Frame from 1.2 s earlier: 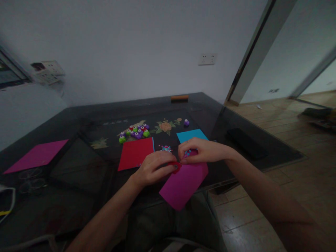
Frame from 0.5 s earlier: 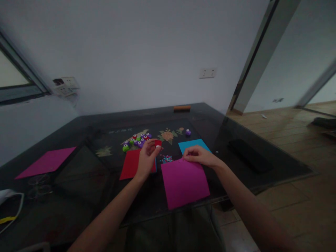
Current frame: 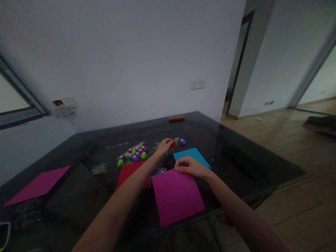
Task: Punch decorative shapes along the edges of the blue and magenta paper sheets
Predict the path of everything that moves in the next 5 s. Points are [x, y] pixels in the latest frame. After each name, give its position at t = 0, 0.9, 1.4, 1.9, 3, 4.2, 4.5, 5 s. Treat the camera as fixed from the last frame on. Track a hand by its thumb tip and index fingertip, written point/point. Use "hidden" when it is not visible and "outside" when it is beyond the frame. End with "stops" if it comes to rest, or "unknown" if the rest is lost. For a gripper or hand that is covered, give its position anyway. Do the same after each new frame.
magenta paper sheet with punched edge: [177, 195] [177, 202] [175, 194] [157, 167] [155, 157] [152, 152] [147, 155] [152, 154]
left hand: [172, 141]/[174, 141] [180, 139]/[179, 142] [169, 140]/[170, 139] [135, 147]/[134, 142] [152, 155]/[151, 153] [154, 156]/[154, 156] [152, 155]/[151, 155] [151, 155]/[152, 155]
right hand: [174, 170]/[176, 172] [173, 173]/[173, 175] [173, 169]/[175, 172] [161, 148]/[163, 152] [162, 155]/[158, 157] [162, 160]/[161, 159] [153, 159]/[155, 163] [158, 156]/[161, 157]

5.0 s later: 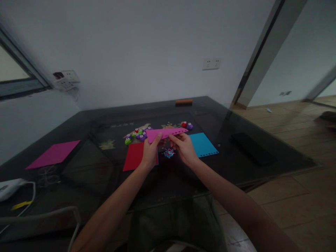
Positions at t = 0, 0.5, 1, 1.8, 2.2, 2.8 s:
magenta paper sheet with punched edge: [163, 133] [161, 133] [161, 133] [172, 132] [177, 128] [174, 125]
left hand: [162, 134]/[162, 135] [164, 135]/[163, 136] [165, 136]/[164, 137] [156, 132]/[154, 128] [165, 136]/[166, 138] [167, 138]/[167, 141]

